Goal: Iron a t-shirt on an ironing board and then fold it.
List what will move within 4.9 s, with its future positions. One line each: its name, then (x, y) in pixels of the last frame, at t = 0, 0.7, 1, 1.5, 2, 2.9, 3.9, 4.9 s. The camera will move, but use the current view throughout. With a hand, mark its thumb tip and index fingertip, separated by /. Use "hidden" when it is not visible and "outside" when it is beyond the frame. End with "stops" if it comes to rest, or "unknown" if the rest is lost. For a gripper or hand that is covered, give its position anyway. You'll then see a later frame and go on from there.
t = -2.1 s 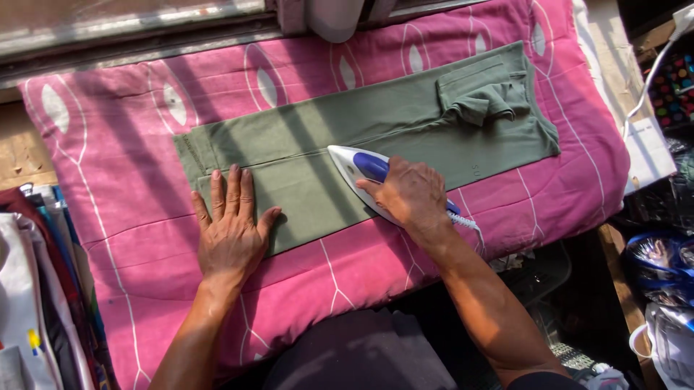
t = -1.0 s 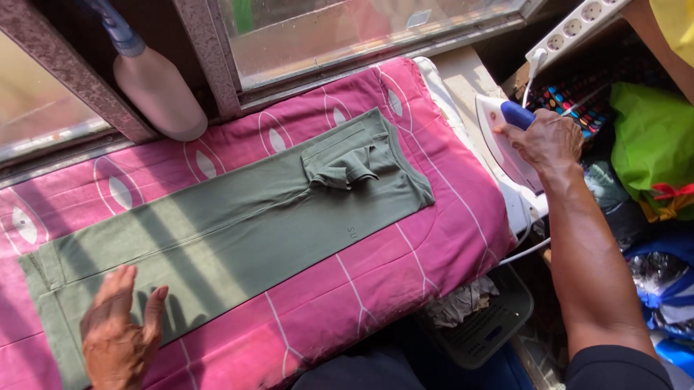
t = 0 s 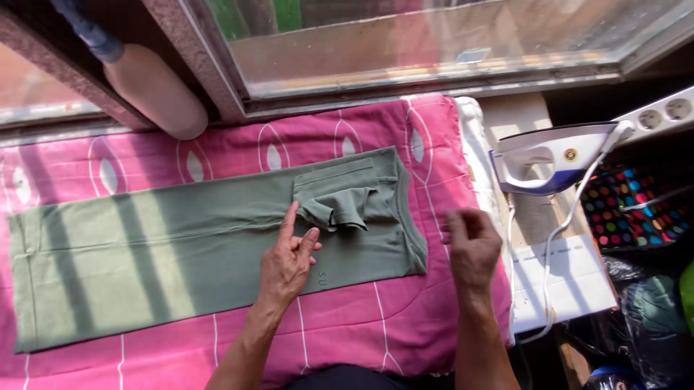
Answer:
white and blue iron: (551, 159) (551, 159) (551, 159) (551, 159) (551, 159) (551, 159) (551, 159) (417, 238)
left hand: (315, 232)/(297, 205) (308, 250)/(292, 259) (299, 235)/(284, 235) (295, 230)/(278, 228) (297, 243)/(287, 212) (284, 264)/(310, 231) (319, 258)/(312, 215) (308, 273)/(304, 233)
right hand: (448, 211)/(453, 212) (373, 241)/(383, 247) (375, 254)/(364, 220) (366, 245)/(362, 209) (370, 240)/(369, 209) (366, 267)/(355, 236) (329, 254)/(358, 209) (391, 225)/(430, 245)

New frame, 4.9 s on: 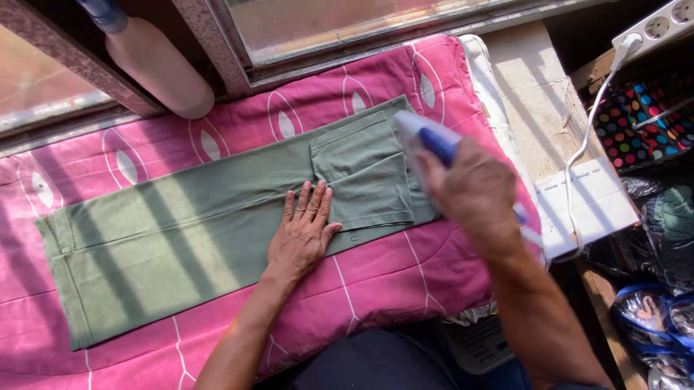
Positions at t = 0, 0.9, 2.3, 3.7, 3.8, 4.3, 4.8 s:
white and blue iron: (447, 163) (380, 195) (343, 284) (376, 174) (336, 175) (404, 121) (266, 140)
green t-shirt: (244, 220) (244, 220) (242, 216) (348, 174) stops
left hand: (342, 226)/(330, 189) (292, 254)/(267, 214) (62, 264)/(68, 231) (333, 233)/(304, 190) (327, 237)/(298, 194) (293, 195)/(258, 160) (322, 273)/(309, 224)
right hand: (418, 159)/(457, 172) (361, 169)/(394, 178) (338, 261)/(372, 278) (353, 170)/(396, 177) (319, 176)/(360, 177) (385, 110)/(429, 106) (257, 153)/(284, 133)

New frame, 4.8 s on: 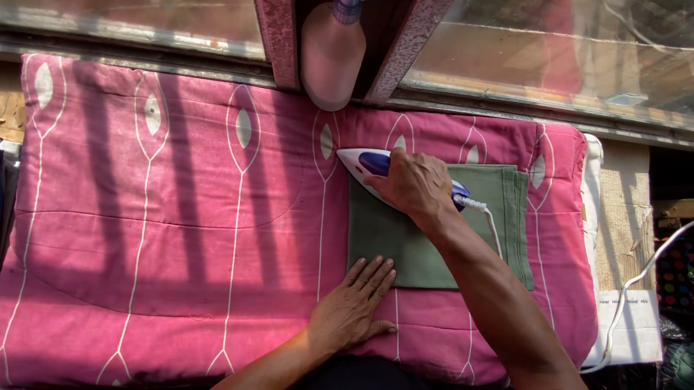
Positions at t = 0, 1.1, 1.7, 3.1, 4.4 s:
white and blue iron: (390, 178) (520, 244) (427, 244) (516, 229) (463, 255)
left hand: (397, 327)/(393, 269) (395, 214)/(373, 168) (352, 186)/(355, 153) (391, 207)/(370, 168) (361, 205)/(336, 198)
right hand: (368, 181)/(400, 172) (504, 225)/(533, 240) (416, 258)/(444, 241) (500, 216)/(537, 232) (442, 249)/(472, 259)

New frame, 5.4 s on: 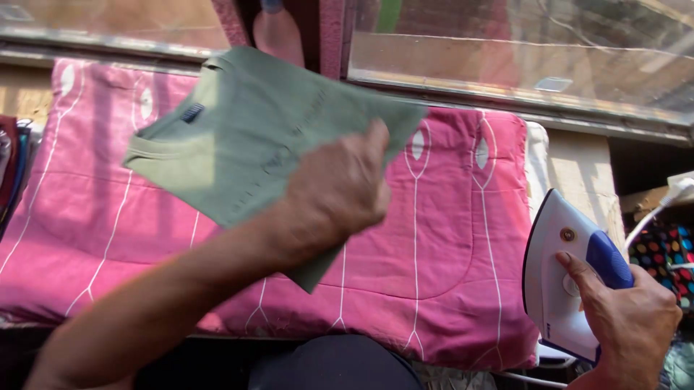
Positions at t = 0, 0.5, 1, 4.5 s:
white and blue iron: (575, 276) (386, 224) (318, 146) hidden
green t-shirt: (276, 152) (300, 192) (300, 192) (124, 235)
left hand: (369, 177)/(369, 153) (321, 231)/(293, 197) (258, 193)/(248, 158) outside
right hand: (563, 257)/(603, 277) (365, 224)/(396, 221) (302, 148)/(331, 139) (185, 190)/(152, 140)

